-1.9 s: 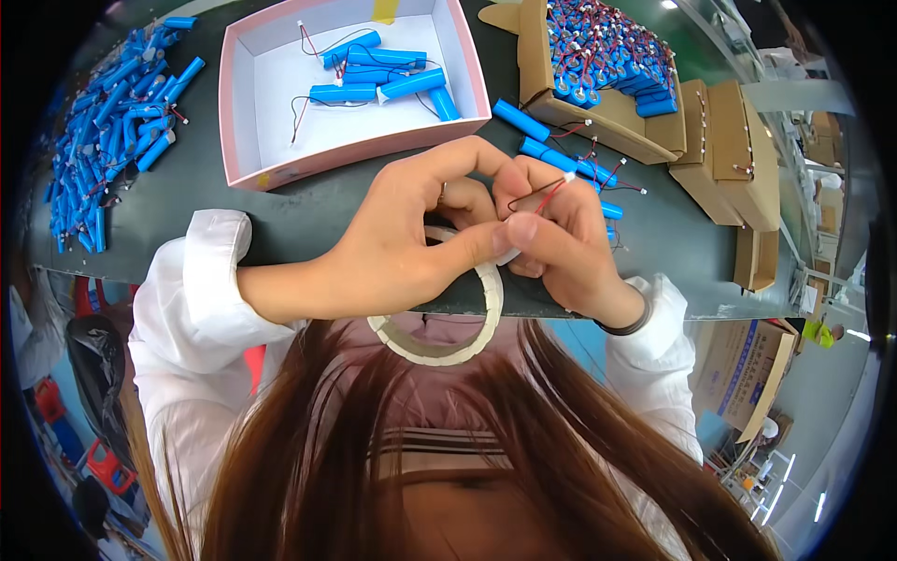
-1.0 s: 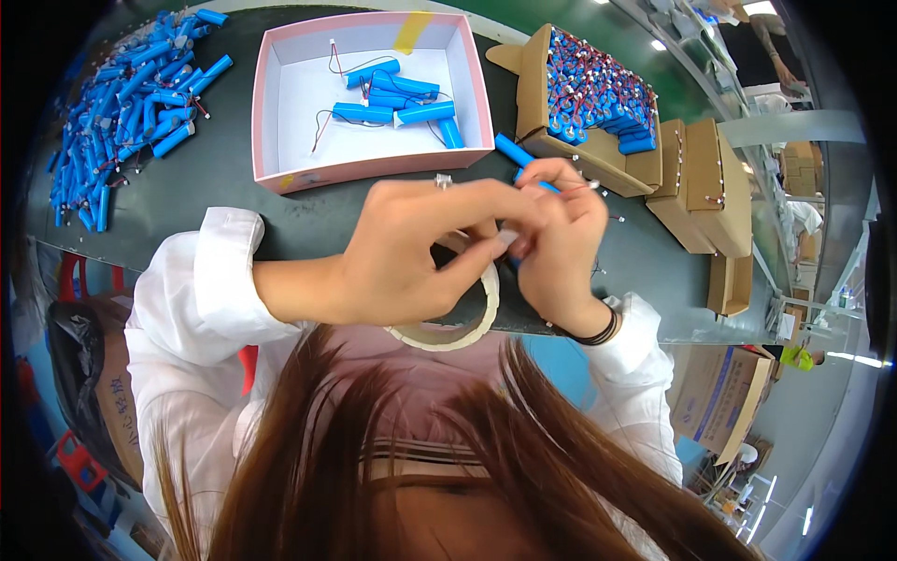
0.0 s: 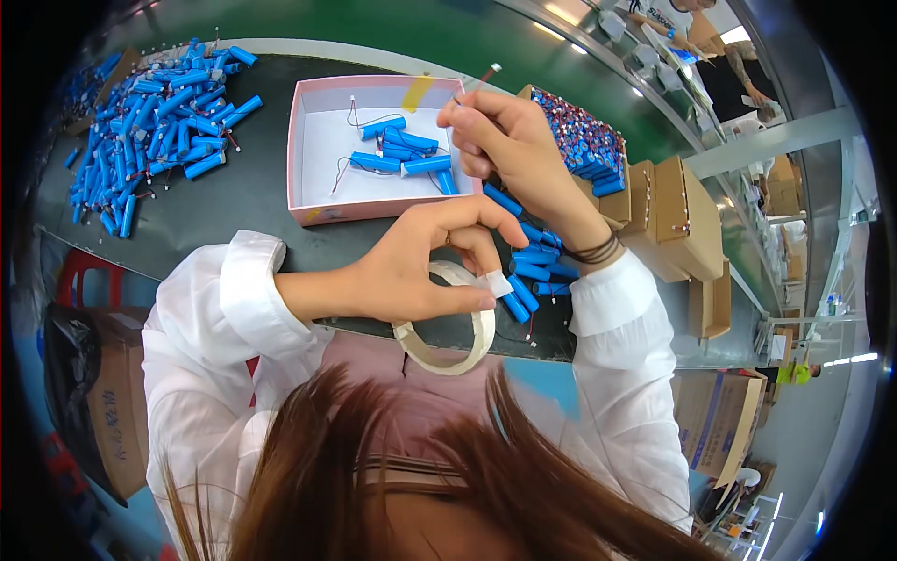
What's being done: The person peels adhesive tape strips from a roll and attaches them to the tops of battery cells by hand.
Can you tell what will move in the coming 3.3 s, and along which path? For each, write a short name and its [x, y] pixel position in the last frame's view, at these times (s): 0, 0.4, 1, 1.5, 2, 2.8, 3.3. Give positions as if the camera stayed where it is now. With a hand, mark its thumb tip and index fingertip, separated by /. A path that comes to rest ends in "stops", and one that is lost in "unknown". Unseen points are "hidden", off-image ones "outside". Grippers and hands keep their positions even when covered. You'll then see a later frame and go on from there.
white tape roll: [443, 317] [456, 300] [462, 311] [465, 306] [472, 321] [496, 261] [486, 262]
blue battery cell with wires: [474, 135] [393, 126] [394, 146] stops
left hand: [487, 307]/[511, 245] [485, 287]/[506, 209] [482, 317]/[531, 227] [492, 306]/[529, 212] [465, 350]/[536, 239] [495, 314]/[503, 236] [495, 286]/[478, 292]
right hand: [459, 111]/[445, 125] [387, 138]/[388, 106] [517, 237]/[514, 252] [504, 281]/[518, 283] [518, 314]/[532, 306] [573, 230]/[567, 239] [604, 221]/[599, 236]

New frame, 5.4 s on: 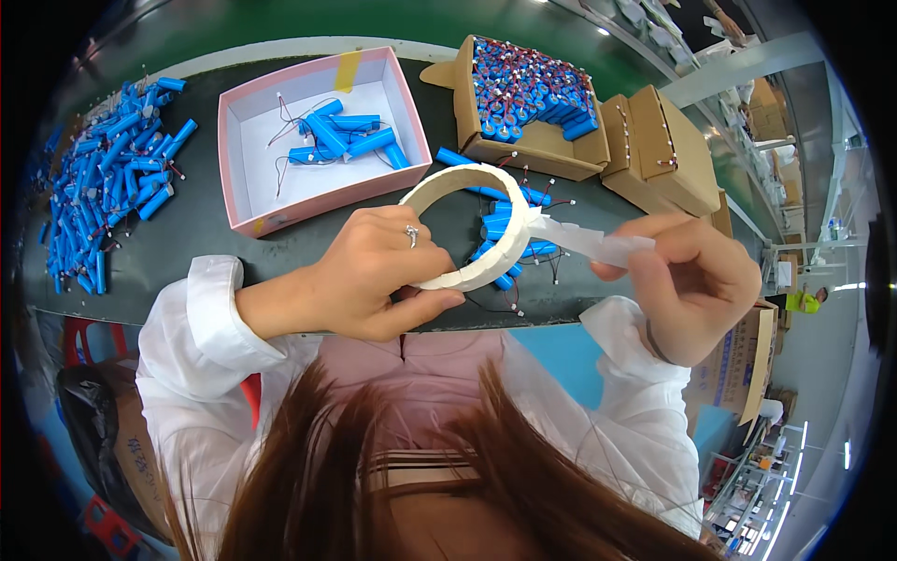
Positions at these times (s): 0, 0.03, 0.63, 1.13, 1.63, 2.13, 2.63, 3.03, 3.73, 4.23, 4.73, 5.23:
white tape roll: [464, 229] [463, 229] [460, 233] [465, 222] [474, 226] [450, 219] [457, 211] [445, 212] [441, 213] [457, 217] [446, 215] [443, 214]
white notched tape strip: [589, 243] [590, 242] [583, 246] [607, 208] [622, 213] [615, 206] [628, 168] [626, 183] [633, 171] [644, 168] [660, 171] [681, 177]
left hand: [452, 300]/[433, 287] [452, 299]/[432, 287] [454, 297]/[413, 291] [452, 286]/[441, 276] [454, 297]/[436, 277] [457, 284]/[422, 275] [448, 260]/[432, 266] [452, 253]/[427, 262] [449, 261]/[420, 257] [444, 259]/[427, 264] [450, 256]/[425, 261] [454, 257]/[425, 259]
right hand: [636, 247]/[636, 260] [635, 249]/[635, 262] [638, 258]/[641, 268] [684, 190]/[679, 207] [706, 191]/[695, 211] [716, 190]/[709, 211] [739, 143]/[726, 158] [754, 171]/[738, 182] [775, 152]/[766, 176] [774, 146]/[767, 166] [807, 163]/[789, 175] [851, 212]/[831, 213]

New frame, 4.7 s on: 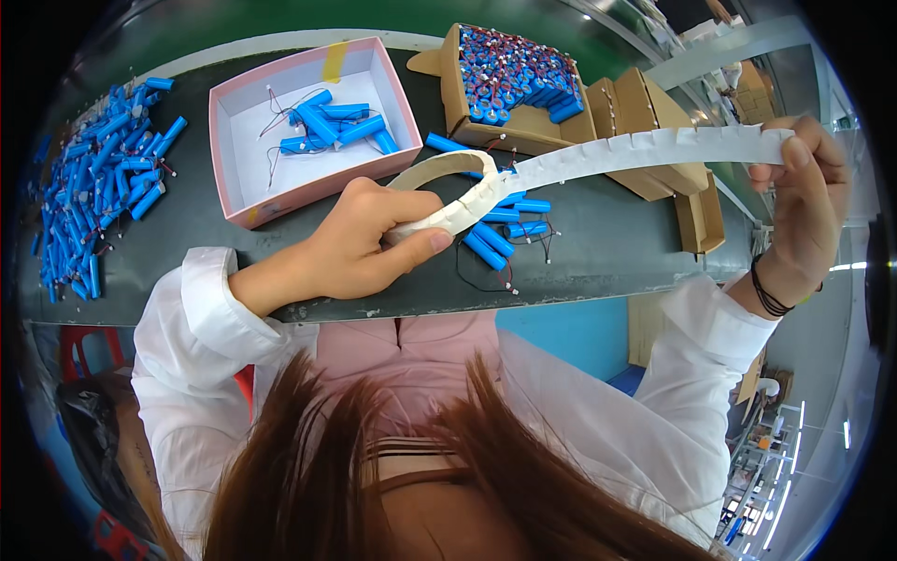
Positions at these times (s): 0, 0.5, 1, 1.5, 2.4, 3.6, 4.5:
white tape roll: [440, 195] [434, 194] [430, 195] [423, 193] [425, 198] [395, 219] [296, 261]
white notched tape strip: [648, 147] [668, 151] [669, 245] [659, 266] [641, 307] [620, 233] [476, 215]
left hand: [446, 235]/[421, 242] [450, 235]/[421, 239] [449, 265]/[421, 260] [447, 259]/[423, 254] [451, 262]/[436, 253] [447, 259]/[415, 267] [348, 290]/[331, 299]
right hand: [792, 137]/[774, 148] [837, 179]/[817, 182] [840, 325]/[826, 320] [809, 378]/[812, 358] [778, 436]/[784, 423] [768, 260]/[758, 263] [631, 180]/[624, 184]

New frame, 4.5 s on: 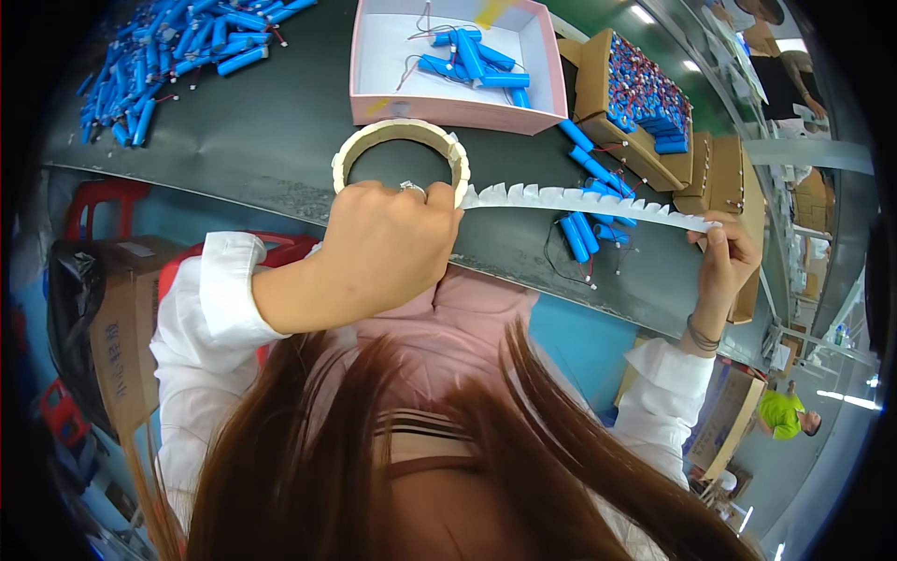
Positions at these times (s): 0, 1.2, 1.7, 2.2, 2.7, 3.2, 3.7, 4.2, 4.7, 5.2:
blue battery cell with wires: [576, 135] [576, 135] [576, 135] [576, 129] [565, 137] [596, 147] [651, 170] [659, 161] [632, 159] [604, 168]
white notched tape strip: [589, 202] [675, 311] [623, 235] [564, 189] [571, 225] [583, 210] [624, 208] [607, 165] [584, 178] [582, 180]
left hand: [441, 224]/[421, 227] [634, 316]/[662, 289] [619, 258]/[592, 255] [581, 185]/[527, 169] [569, 263]/[507, 249] [599, 218]/[579, 200] [636, 210]/[627, 210] [602, 183]/[603, 181] [590, 177]/[594, 170] [603, 165]/[582, 190]
right hand: [714, 228]/[706, 230] [698, 324]/[716, 318] [675, 204]/[669, 185] [569, 147]/[576, 140] [565, 145]/[570, 142] [604, 151]/[602, 132] [654, 187]/[642, 146] [658, 170]/[632, 141] [652, 165]/[630, 145] [629, 160]/[595, 132]

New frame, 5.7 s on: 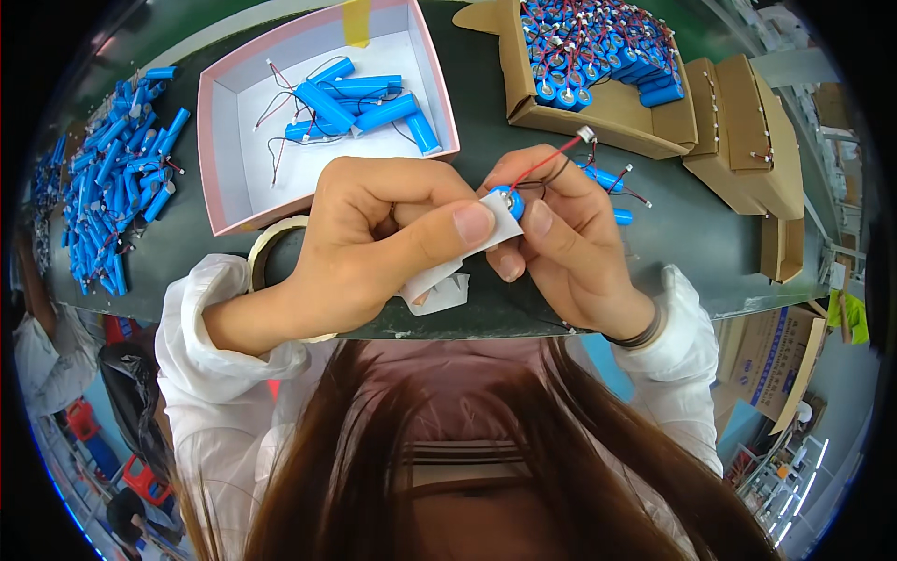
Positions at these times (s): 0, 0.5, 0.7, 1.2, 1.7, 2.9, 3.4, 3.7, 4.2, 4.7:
blue battery cell with wires: [509, 206] [506, 203] [505, 203] [504, 206] [502, 215] [525, 233] [584, 174] [537, 123] [297, 193] [297, 193]
white notched tape strip: [458, 255] [451, 256] [450, 254] [449, 255] [441, 268] [469, 259] [475, 294] [467, 299] [448, 297] [470, 290]
left hand: [482, 214]/[481, 247] [475, 206]/[484, 241] [474, 207]/[483, 241] [478, 204]/[487, 243] [477, 208]/[450, 257] [501, 258]/[493, 260] [501, 292]/[510, 287] [496, 301]/[501, 294] [494, 309]/[528, 303] [456, 273]/[493, 252]
right hand: [545, 202]/[492, 172] [533, 207]/[490, 173] [530, 207]/[492, 174] [527, 209]/[493, 176] [503, 223]/[488, 188] [511, 204]/[507, 221] [628, 179]/[564, 167] [557, 133]/[502, 114] [556, 135]/[532, 105] [511, 184]/[509, 161]

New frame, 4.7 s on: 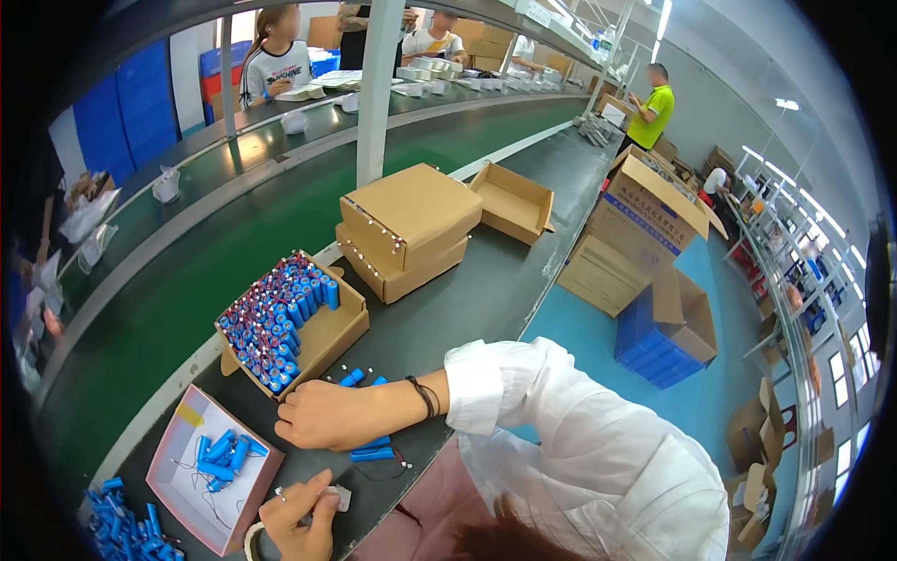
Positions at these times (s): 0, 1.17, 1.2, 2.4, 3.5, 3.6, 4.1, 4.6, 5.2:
blue battery cell with wires: hidden [295, 467] [293, 470] [315, 453] [320, 453] [319, 453] [316, 459] [320, 464] [303, 471]
white notched tape strip: [338, 498] [322, 505] [322, 506] [292, 476] [310, 481] [310, 481] [308, 486] [316, 491] [321, 483]
left hand: [327, 497]/[324, 475] [302, 501]/[296, 492] [300, 499]/[295, 493] [300, 484]/[283, 446] [302, 482]/[285, 447] [303, 483]/[285, 448] [301, 479]/[291, 453] [304, 481]/[295, 450] [312, 482]/[293, 445]
right hand: [319, 431]/[303, 424] [311, 476]/[289, 455] [311, 478]/[284, 458] [322, 462]/[302, 451] [329, 461]/[304, 449] [329, 461]/[304, 449] [325, 461]/[299, 454] [327, 467]/[302, 462] [316, 470]/[310, 481]

